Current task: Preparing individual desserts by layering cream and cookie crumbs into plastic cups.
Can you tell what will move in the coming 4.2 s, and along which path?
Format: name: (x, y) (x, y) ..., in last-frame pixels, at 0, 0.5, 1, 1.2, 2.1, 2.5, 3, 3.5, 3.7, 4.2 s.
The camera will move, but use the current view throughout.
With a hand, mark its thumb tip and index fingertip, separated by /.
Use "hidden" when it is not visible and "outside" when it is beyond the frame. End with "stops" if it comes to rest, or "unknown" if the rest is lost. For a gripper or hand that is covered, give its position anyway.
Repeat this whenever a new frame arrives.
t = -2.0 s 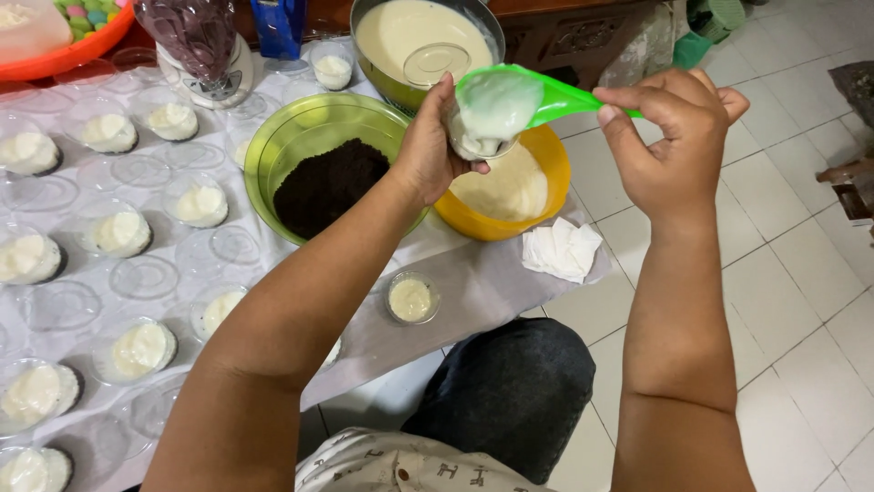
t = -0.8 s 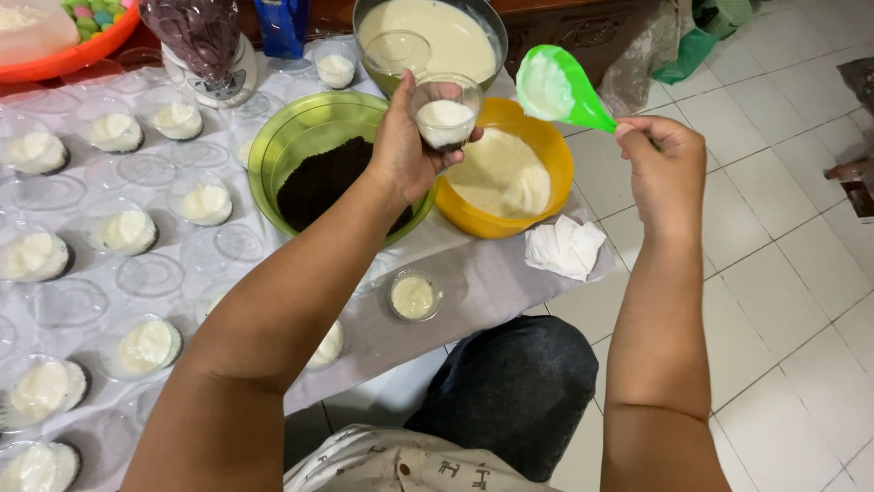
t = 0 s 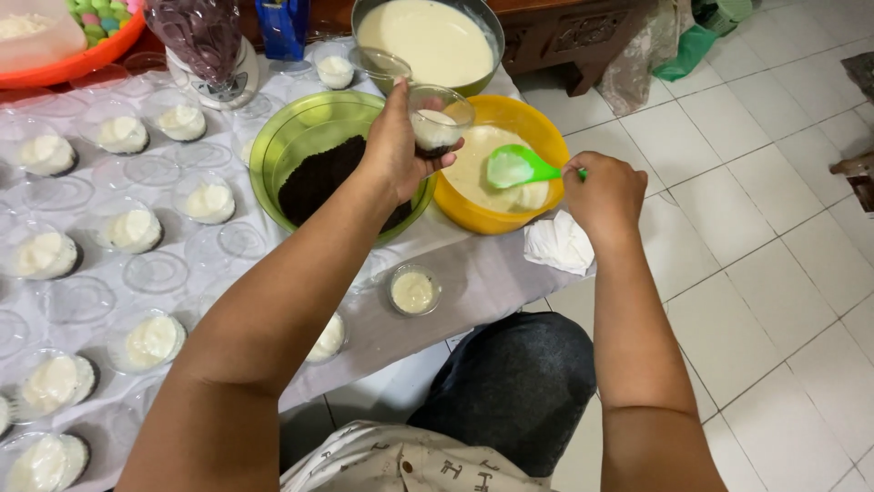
green plastic ladle: (526, 167) (503, 175) stops
clear plastic dessert cup: (437, 123) (448, 151) (479, 176) (511, 217) (482, 246) (489, 251) stops
metal spoon: hidden hidden hidden (401, 171) (401, 171) (401, 171) (388, 179) (390, 140) (386, 129) (382, 116)
green bowl of cookie crumbs: (336, 165) (336, 165) (336, 165) (336, 165) (336, 165) (336, 165) (348, 153) (350, 151) (350, 154) (341, 147)
left hand: (399, 79)/(439, 103) (418, 100)/(462, 125) (419, 142)/(445, 143) (376, 167)/(393, 162) (361, 184)/(377, 180) (323, 191)/(318, 169) (287, 176)/(281, 178) (304, 182)/(282, 174) (295, 183)/(279, 169) (289, 191)/(267, 154)
right hand: (576, 175)/(570, 179) (460, 198)/(486, 97) (486, 211)/(478, 130) (512, 250)/(508, 189) (490, 273)/(490, 239) (461, 229)/(467, 221) (407, 154)/(419, 163) (429, 129)/(436, 125) (432, 123)/(440, 128) (428, 121)/(434, 124)

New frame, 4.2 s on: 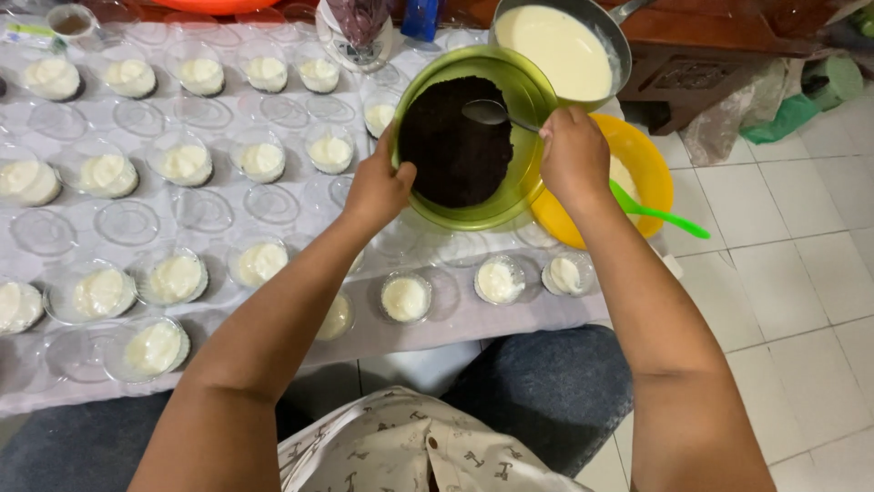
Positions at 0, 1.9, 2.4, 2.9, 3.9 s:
clear plastic dessert cup: hidden hidden outside outside (297, 222)
metal spoon: (505, 118) hidden hidden (524, 163) (467, 151)
green bowl of cookie crumbs: (475, 138) (457, 156) stops
left hand: (407, 166)/(391, 126) outside outside outside (230, 197)/(287, 168)

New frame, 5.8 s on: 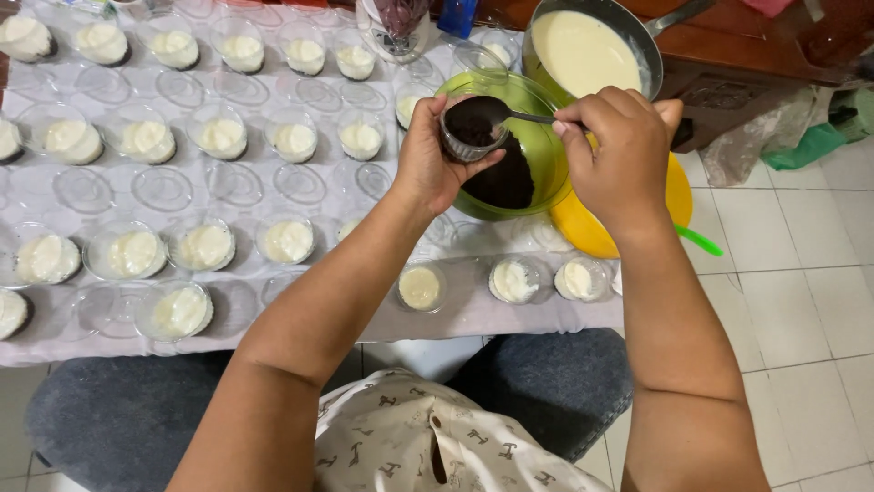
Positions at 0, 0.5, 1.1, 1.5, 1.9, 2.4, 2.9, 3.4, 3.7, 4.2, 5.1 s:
green plastic ladle: (690, 236) (690, 236) (690, 236) (690, 236) (690, 236) (690, 236) (690, 236) (690, 236) (690, 236) (638, 195) (639, 149)
clear plastic dessert cup: (471, 128) (473, 133) (477, 151) (476, 173) (476, 177) (459, 136) (448, 130) (426, 129) (436, 136) (443, 141) (448, 143)
metal spoon: (511, 115) (529, 125) (515, 137) (510, 147) (509, 161) (485, 128) (475, 128) (515, 158) (520, 169) (542, 168) (542, 168)
left hand: (438, 98)/(474, 97) (448, 92)/(478, 94) (450, 111)/(485, 117) (465, 126)/(493, 153) (466, 132)/(494, 162) (421, 115)/(456, 97) (411, 119)/(426, 89) (383, 100)/(421, 96) (397, 103)/(434, 102) (409, 111)/(445, 111) (417, 114)/(450, 114)
right hand: (562, 122)/(564, 125) (583, 132)/(581, 129) (562, 127)/(562, 131) (567, 114)/(563, 117) (560, 129)/(561, 134) (550, 122)/(549, 118) (538, 136)/(539, 136) (548, 166)/(537, 163) (560, 167)/(558, 173) (676, 207)/(666, 212) (664, 166)/(656, 151)

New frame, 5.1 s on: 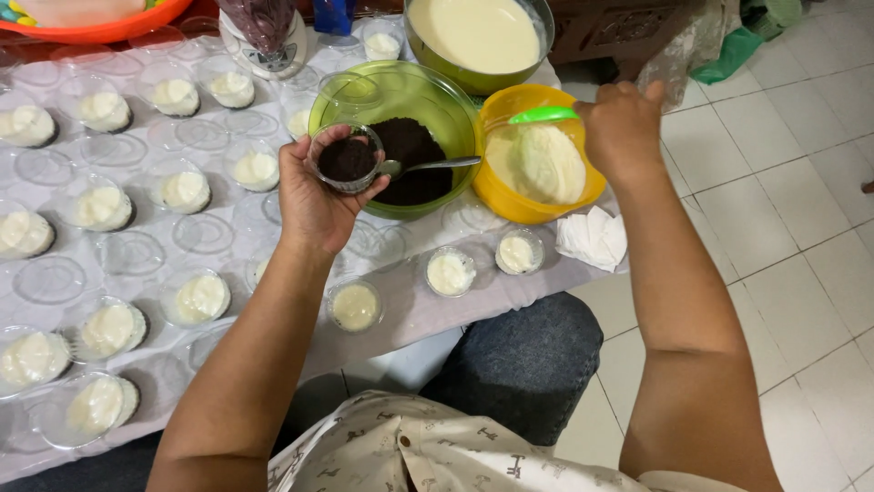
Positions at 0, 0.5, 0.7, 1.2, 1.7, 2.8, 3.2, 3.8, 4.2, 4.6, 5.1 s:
green plastic ladle: (546, 116) (544, 135) (524, 151) (538, 170) (585, 151) (653, 81) (656, 72) (672, 62) (664, 72) (655, 64) (648, 117)
clear plastic dessert cup: (347, 159) (349, 160) (351, 160) (348, 162) (367, 154) (539, 124) (539, 121) (540, 116) (541, 121) (537, 125) (509, 119)
left hand: (303, 138)/(340, 127) (304, 133)/(343, 128) (304, 134)/(344, 128) (303, 136)/(343, 129) (323, 124)/(361, 121) (517, 91)/(538, 89) (514, 89)/(535, 88) (517, 91)/(540, 94) (518, 96)/(545, 97) (520, 94)/(542, 99) (486, 88)/(509, 91)
right hand: (588, 122)/(578, 108) (584, 131)/(579, 128) (564, 147)/(553, 149) (574, 166)/(567, 168) (618, 166)/(611, 163) (665, 84)/(656, 78) (662, 81)/(659, 70) (668, 73)/(668, 66) (660, 80)/(661, 74) (666, 102)/(657, 92) (676, 152)/(666, 147)

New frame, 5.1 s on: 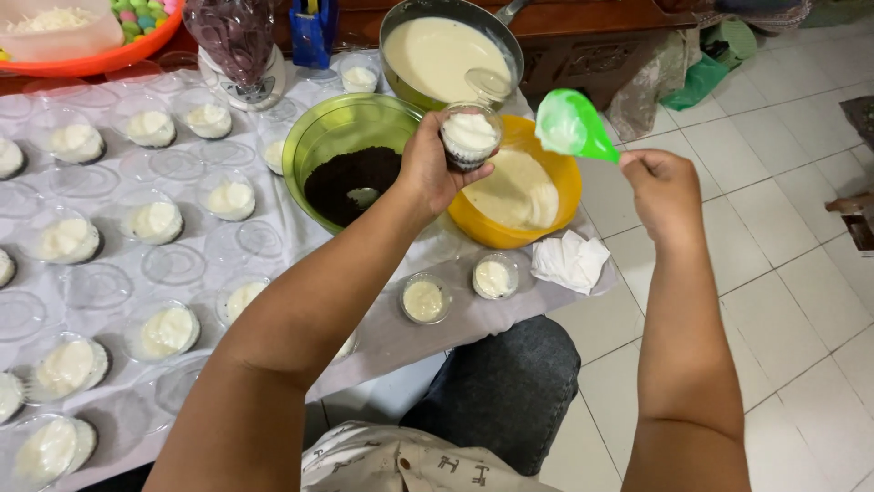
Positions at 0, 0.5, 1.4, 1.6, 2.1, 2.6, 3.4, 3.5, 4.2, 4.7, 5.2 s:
green plastic ladle: (579, 130) (510, 197) (349, 243) stops
clear plastic dessert cup: (470, 137) (416, 137) (252, 164) (252, 164) (263, 163) (283, 158) (285, 158) (288, 164) (287, 164) (267, 170) (267, 171)
metal spoon: (369, 197) (369, 197) (320, 191) (321, 175) (336, 161) (192, 145) (232, 151) (251, 147) (272, 143) (389, 166) (363, 206)
left hand: (445, 108)/(468, 110) (392, 111)/(420, 105) (238, 150)/(268, 130) (241, 151)/(271, 130) (253, 146)/(281, 129) (270, 140)/(300, 125) (274, 133)/(303, 132) (276, 134)/(305, 133) (277, 135)/(306, 131) (235, 133)/(287, 132) (240, 139)/(287, 136)
right hand: (629, 164)/(620, 159) (571, 199)/(566, 198) (401, 173)/(397, 172) (413, 161)/(415, 159) (438, 148)/(441, 142) (375, 120)/(372, 117) (381, 137)/(369, 131) (385, 135)/(372, 127) (386, 140)/(373, 129) (440, 162)/(432, 165) (391, 178)/(392, 174)

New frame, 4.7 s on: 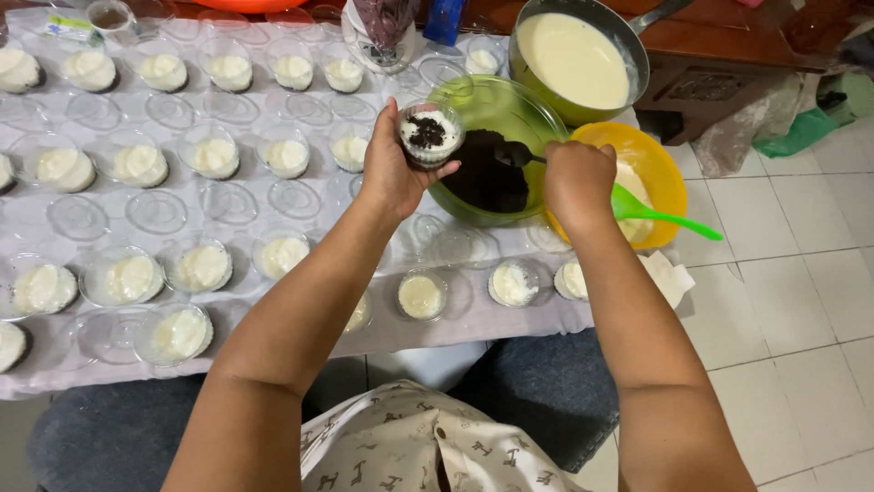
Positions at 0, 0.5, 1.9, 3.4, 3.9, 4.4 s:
clear plastic dessert cup: (429, 135) (427, 136) outside outside outside outside
metal spoon: (529, 156) (507, 188) (479, 184) hidden hidden hidden
left hand: (390, 95)/(429, 104) (391, 102)/(428, 108) outside/(8, 105) outside outside outside
right hand: (556, 163)/(544, 164) (514, 168)/(511, 164) (26, 83)/(16, 10) outside outside outside

